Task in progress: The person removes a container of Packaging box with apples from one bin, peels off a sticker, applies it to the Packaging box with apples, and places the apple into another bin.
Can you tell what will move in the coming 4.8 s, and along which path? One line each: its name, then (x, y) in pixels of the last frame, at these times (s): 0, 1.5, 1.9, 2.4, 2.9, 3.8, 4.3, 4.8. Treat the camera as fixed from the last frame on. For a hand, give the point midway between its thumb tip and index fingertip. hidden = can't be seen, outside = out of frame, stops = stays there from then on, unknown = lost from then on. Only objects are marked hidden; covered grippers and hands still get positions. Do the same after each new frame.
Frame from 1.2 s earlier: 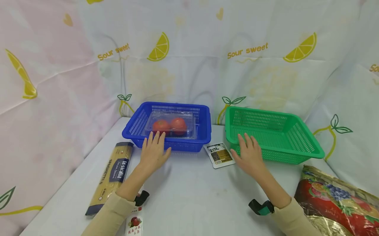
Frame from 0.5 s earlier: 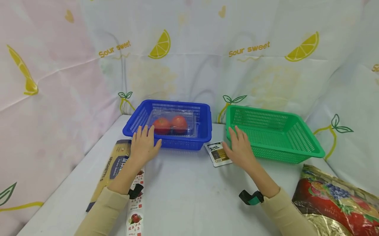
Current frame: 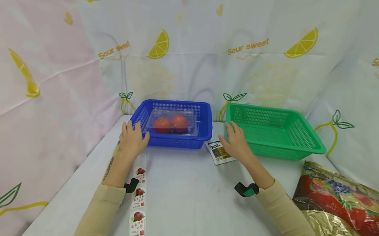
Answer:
clear plastic box with two apples: (172, 123) (172, 123) (172, 123) (170, 122) (171, 123) (170, 121) (171, 119) (172, 115)
left hand: (139, 127) (129, 128) (129, 130) stops
right hand: (220, 129) (192, 122) (190, 119) (191, 120) (188, 123) (186, 120) (187, 119) (190, 117)

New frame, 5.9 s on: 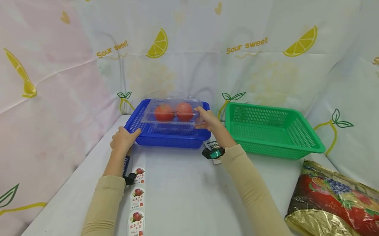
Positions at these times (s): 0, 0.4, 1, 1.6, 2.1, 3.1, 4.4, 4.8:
clear plastic box with two apples: (173, 113) (174, 111) (175, 112) (182, 115) (191, 120) (207, 136) (214, 168) (213, 173)
left hand: (126, 130) (127, 128) (136, 117) (150, 118) (158, 124) (171, 142) (175, 173) (173, 178)
right hand: (193, 111) (195, 109) (197, 110) (205, 113) (216, 116) (236, 136) (246, 177) (245, 182)

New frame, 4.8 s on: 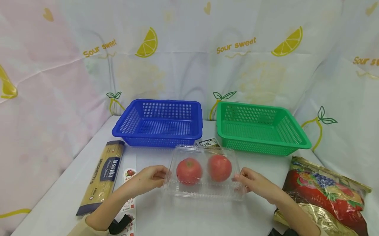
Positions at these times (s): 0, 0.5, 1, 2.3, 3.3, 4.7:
left hand: (165, 179) (164, 182) (163, 181) (116, 187) (127, 186) (129, 187)
right hand: (236, 180) (233, 183) (232, 185) (238, 174) (220, 175) (186, 201)

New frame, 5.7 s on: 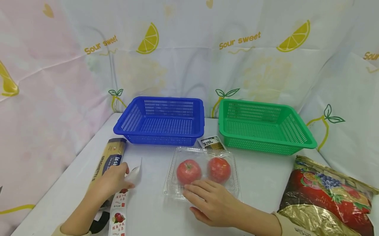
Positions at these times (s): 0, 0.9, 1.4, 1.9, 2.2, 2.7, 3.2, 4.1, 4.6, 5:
white strip of fruit stickers: (121, 199) (131, 192) (138, 186) (152, 187) (158, 192) (153, 200) (153, 200) (161, 187) (155, 184) (144, 189)
single apple label sticker: (133, 176) (147, 164) (154, 158) (177, 157) (185, 163) (189, 167) (187, 166) (186, 166) (185, 177) (186, 177)
left hand: (127, 181) (143, 169) (150, 164) (170, 163) (179, 168) (183, 172) (180, 170) (171, 165) (164, 163) (151, 168)
right hand: (182, 203) (185, 199) (184, 193) (190, 175) (188, 174) (191, 175) (191, 176) stops

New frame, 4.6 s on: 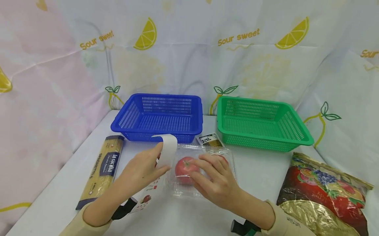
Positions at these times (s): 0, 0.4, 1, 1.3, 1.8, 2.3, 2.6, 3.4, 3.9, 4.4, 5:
white strip of fruit stickers: (155, 182) (144, 188) (139, 193) (140, 189) (136, 186) (139, 183) (139, 184) (138, 185) (134, 191) stops
single apple label sticker: (184, 175) (186, 175) (191, 169) (192, 169) (192, 169) (191, 169) (191, 169) (192, 169) (193, 169) (196, 168) (196, 163)
left hand: (163, 161) (150, 165) (142, 169) (145, 167) (140, 163) (140, 162) (137, 165) (132, 161) (137, 164) (152, 158) (176, 163)
right hand: (188, 176) (189, 176) (196, 168) (196, 169) unknown

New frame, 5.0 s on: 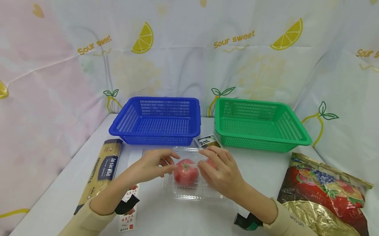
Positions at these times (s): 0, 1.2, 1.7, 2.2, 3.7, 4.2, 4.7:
left hand: (174, 165) (188, 157) (188, 154) (189, 162) (188, 154) (189, 154) (191, 154)
right hand: (197, 165) (194, 173) (195, 172) (198, 166) (194, 172) (197, 171) (200, 171)

